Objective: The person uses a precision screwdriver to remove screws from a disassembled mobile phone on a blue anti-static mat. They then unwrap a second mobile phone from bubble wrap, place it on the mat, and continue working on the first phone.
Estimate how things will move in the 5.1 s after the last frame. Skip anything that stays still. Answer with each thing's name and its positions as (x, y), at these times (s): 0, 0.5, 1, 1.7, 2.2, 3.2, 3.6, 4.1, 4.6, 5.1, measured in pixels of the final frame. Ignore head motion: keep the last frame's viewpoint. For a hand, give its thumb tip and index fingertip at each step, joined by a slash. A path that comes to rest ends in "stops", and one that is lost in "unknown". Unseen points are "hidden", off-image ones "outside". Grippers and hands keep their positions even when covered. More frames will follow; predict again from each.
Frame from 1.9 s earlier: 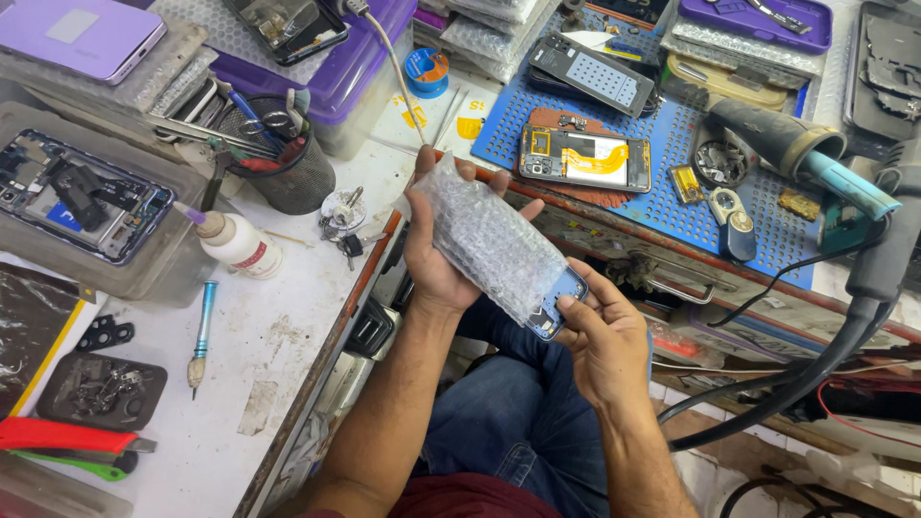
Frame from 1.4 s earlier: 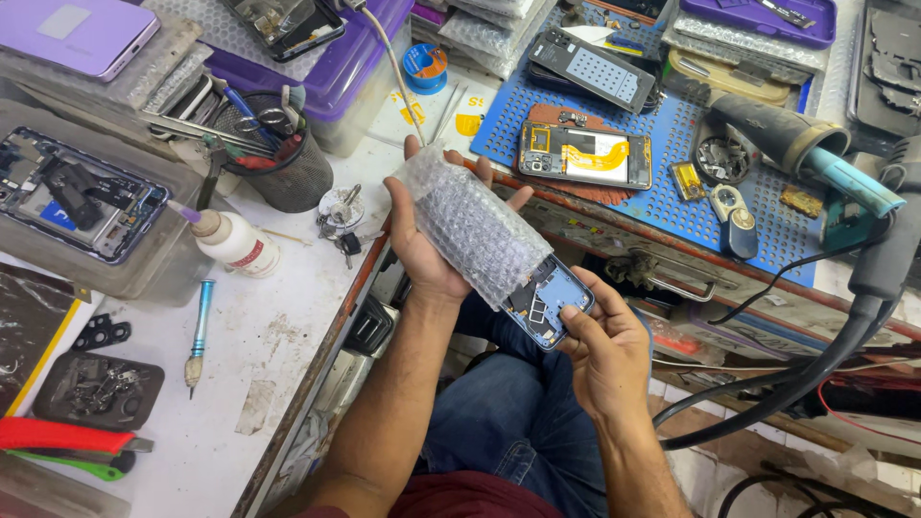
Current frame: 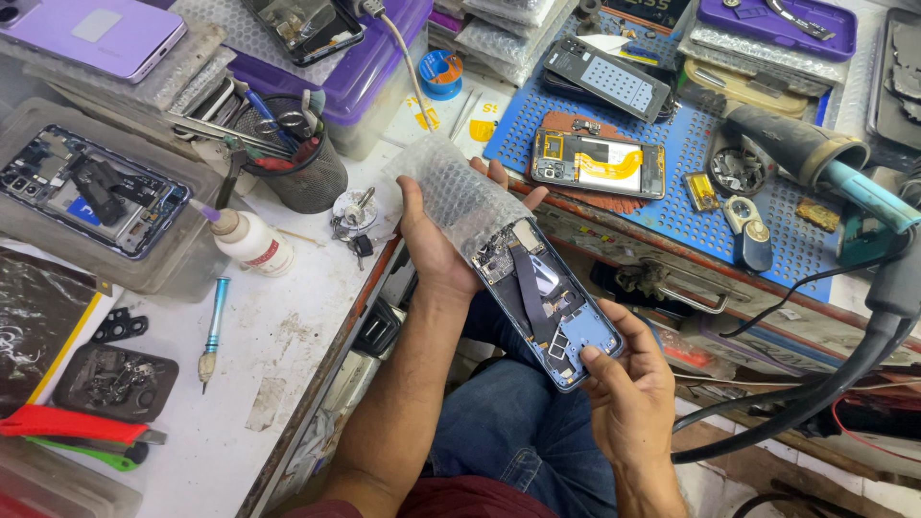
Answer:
blue opened phone chassis: (551, 307) (573, 316) (570, 309) (555, 317) (587, 334) (588, 372) (570, 365) (550, 351) (545, 335) (540, 294)
bubble wrap sleeve: (458, 196) (451, 195) (490, 243) (483, 239) (476, 241) (501, 252) (498, 250) (494, 251) (514, 262) (529, 268)
left hand: (399, 179)/(467, 158) (391, 171)/(453, 153) (452, 233)/(555, 222) (452, 243)/(545, 230) (417, 223)/(504, 203) (419, 225)/(507, 186) (421, 222)/(498, 183) (433, 226)/(499, 189) (447, 233)/(522, 192) (468, 234)/(545, 203)
right hand: (588, 352)/(602, 304) (623, 374)/(637, 325) (617, 369)/(634, 321) (600, 376)/(621, 331) (629, 400)/(649, 352) (633, 427)/(646, 381) (611, 422)/(626, 374) (590, 404)/(604, 359) (584, 397)/(596, 345) (563, 367)/(597, 312)

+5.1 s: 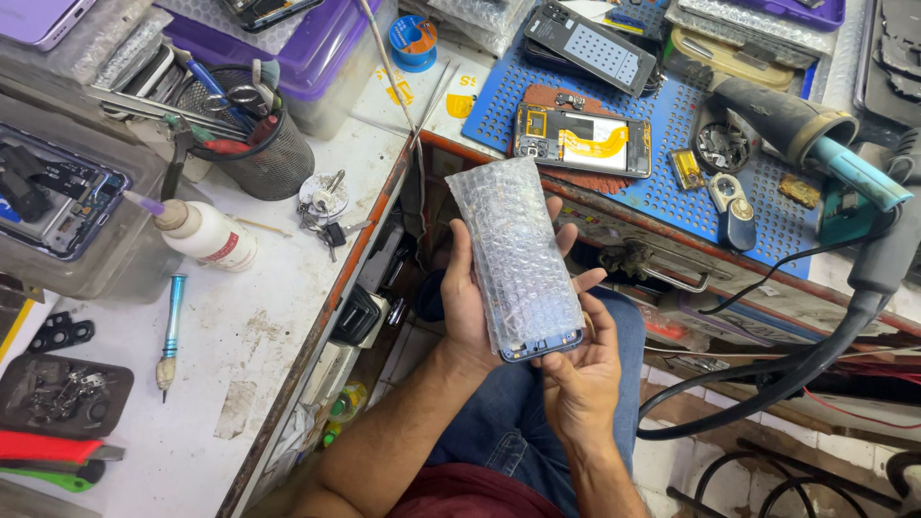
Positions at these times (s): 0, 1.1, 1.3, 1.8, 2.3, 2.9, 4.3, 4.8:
bubble wrap sleeve: (515, 255) (603, 184) (620, 135) (590, 43) (577, 41) (517, 15) hidden hidden
stack of bubble-wrapped phones: (482, 14) (482, 14) (482, 14) outside outside outside outside outside
left hand: (450, 220)/(532, 185) (571, 146)/(603, 159) (478, 25)/(484, 51) outside/(484, 1) outside outside (473, 17)/(446, 1) (562, 166)/(523, 71)
right hand: (551, 356)/(583, 298) (626, 222)/(613, 198) (645, 170)/(630, 157) (606, 60)/(596, 64) (589, 53)/(581, 55) outside outside (625, 185)/(650, 108)

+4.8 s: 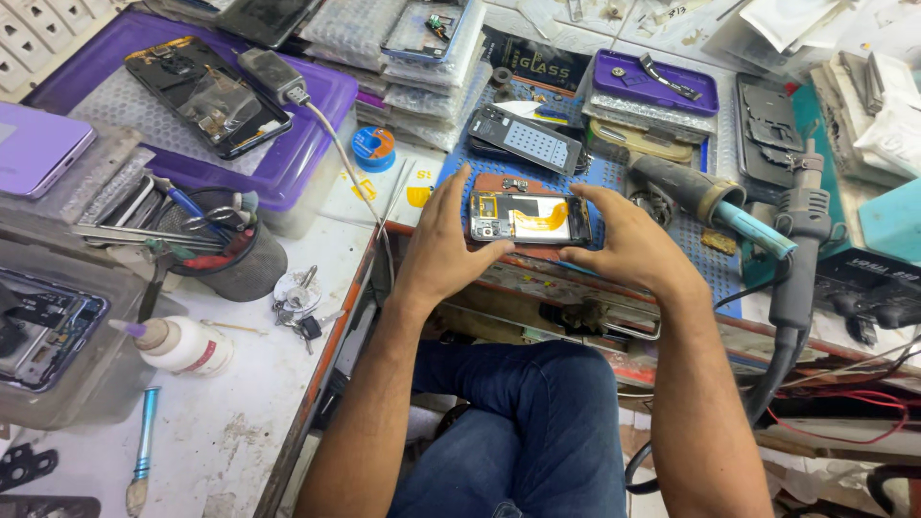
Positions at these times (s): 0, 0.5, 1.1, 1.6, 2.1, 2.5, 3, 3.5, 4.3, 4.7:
black opened phone with orange flex cable: (530, 219) (535, 226) (528, 192) (530, 205) (542, 198) (543, 198) (518, 215) (520, 214) (512, 202) (520, 206)
bunch of keys with round fob: (298, 302) (298, 302) (298, 302) (298, 302) (298, 302) (298, 302) (298, 302) (298, 302) (291, 305) (323, 318)
left hand: (508, 245)/(461, 168) (509, 260)/(469, 167) (506, 203)/(492, 160) (505, 204)/(514, 172) (511, 206)/(525, 166) (512, 208)/(526, 170) (502, 186)/(523, 160) (506, 187)/(530, 184) (503, 176)/(523, 171) (502, 182)/(521, 171)
right hand: (566, 256)/(576, 188) (565, 267)/(579, 186) (530, 258)/(574, 192) (536, 274)/(559, 210) (547, 275)/(570, 205) (546, 273)/(574, 206) (505, 297)/(528, 244) (492, 310)/(521, 268) (299, 316)/(294, 306) (333, 318)/(334, 300)

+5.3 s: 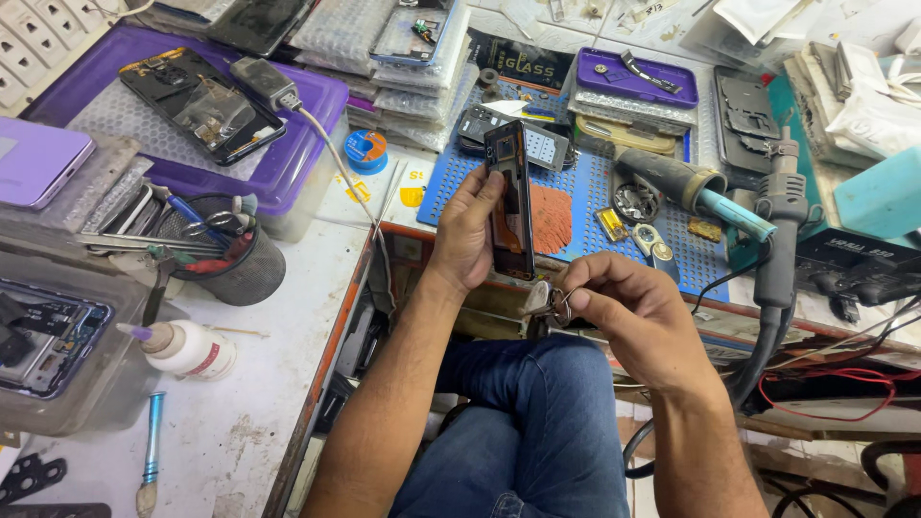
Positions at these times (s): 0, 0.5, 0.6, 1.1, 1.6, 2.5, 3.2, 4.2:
black opened phone with orange flex cable: (511, 200) (520, 202) (519, 206) (519, 206) (518, 205) (511, 222) (502, 227) (504, 230)
bunch of keys with round fob: (545, 304) (584, 239) (582, 219) (563, 219) (566, 221) (562, 219) (559, 226) (556, 227)
left hand: (496, 176)/(512, 163) (511, 177)/(517, 156) (513, 179)/(517, 155) (515, 179)/(511, 149) (515, 181)/(511, 148) (521, 187)/(516, 173) stops
right hand: (576, 295)/(569, 284) (598, 191)/(589, 176) (590, 176)/(583, 159) (578, 166)/(569, 161) (572, 169)/(567, 163) (559, 174)/(556, 168) (561, 179)/(555, 176) (552, 187)/(548, 184)

